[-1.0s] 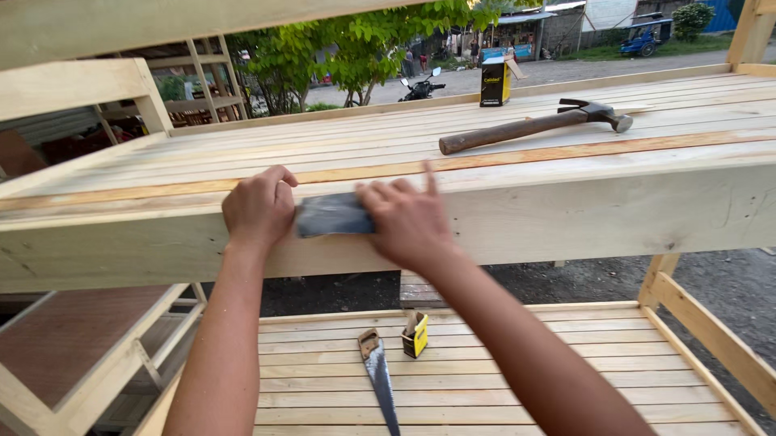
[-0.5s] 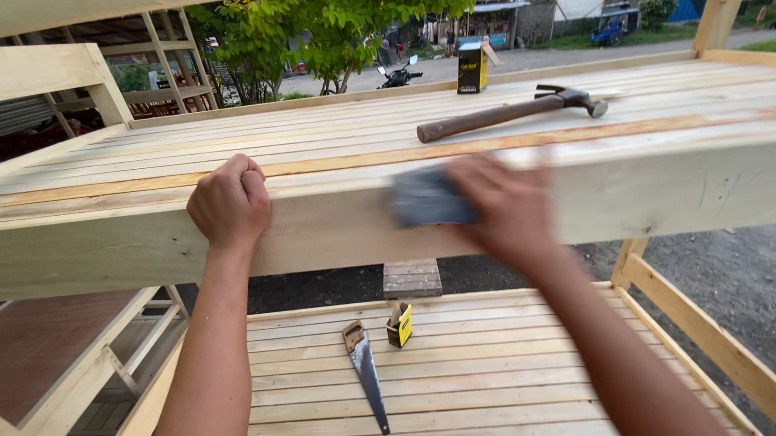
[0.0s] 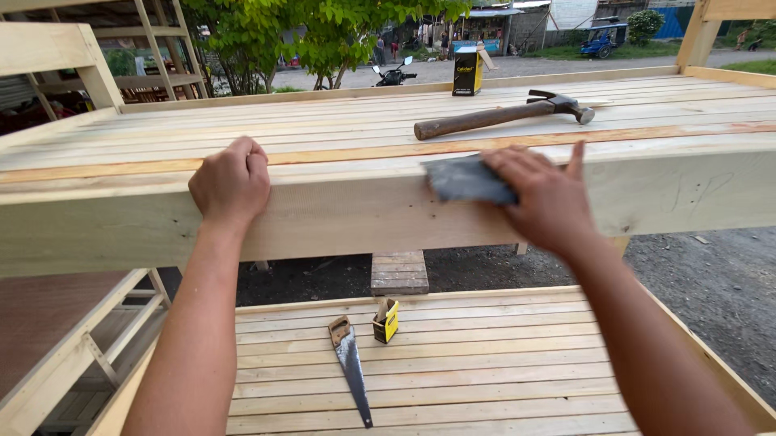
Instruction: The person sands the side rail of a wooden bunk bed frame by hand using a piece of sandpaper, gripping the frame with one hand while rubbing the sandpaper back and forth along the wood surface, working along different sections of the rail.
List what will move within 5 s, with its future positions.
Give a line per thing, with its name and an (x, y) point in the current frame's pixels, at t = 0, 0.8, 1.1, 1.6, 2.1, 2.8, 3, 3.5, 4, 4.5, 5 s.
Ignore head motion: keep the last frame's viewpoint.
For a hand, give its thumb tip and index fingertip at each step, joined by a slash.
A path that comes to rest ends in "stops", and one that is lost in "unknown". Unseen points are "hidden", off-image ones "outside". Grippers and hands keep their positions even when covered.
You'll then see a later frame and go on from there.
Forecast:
dark gray sandpaper sheet: (483, 179) (478, 175) (338, 197) (541, 173) (490, 177) (351, 190) (535, 174) (340, 192) (610, 166) (399, 187) (439, 229)
left hand: (253, 150)/(264, 157) (261, 155)/(266, 166) (237, 153)/(251, 170) (240, 154)/(248, 170) (241, 152)/(250, 169) (241, 138)/(250, 165) (250, 146)/(257, 165) (241, 142)/(246, 151) (232, 154)/(240, 164) stops
right hand: (493, 195)/(481, 150) (445, 206)/(449, 160) (317, 228)/(314, 173) (501, 186)/(496, 167) (454, 196)/(454, 169) (329, 212)/(322, 177) (496, 187)/(495, 162) (301, 207)/(300, 171) (566, 172)/(567, 165) (372, 216)/(364, 180) (418, 246)/(406, 199)

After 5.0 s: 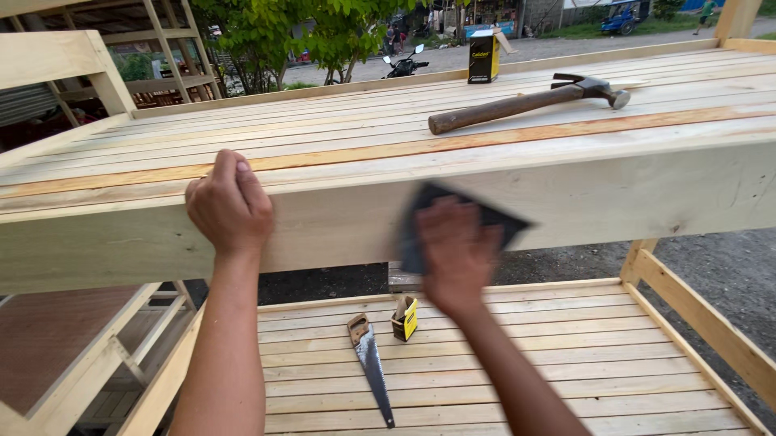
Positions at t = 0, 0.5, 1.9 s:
dark gray sandpaper sheet: (458, 229) (650, 189) (360, 226)
right hand: (436, 247)/(423, 198) (602, 198)/(622, 147) (364, 277)/(324, 223)

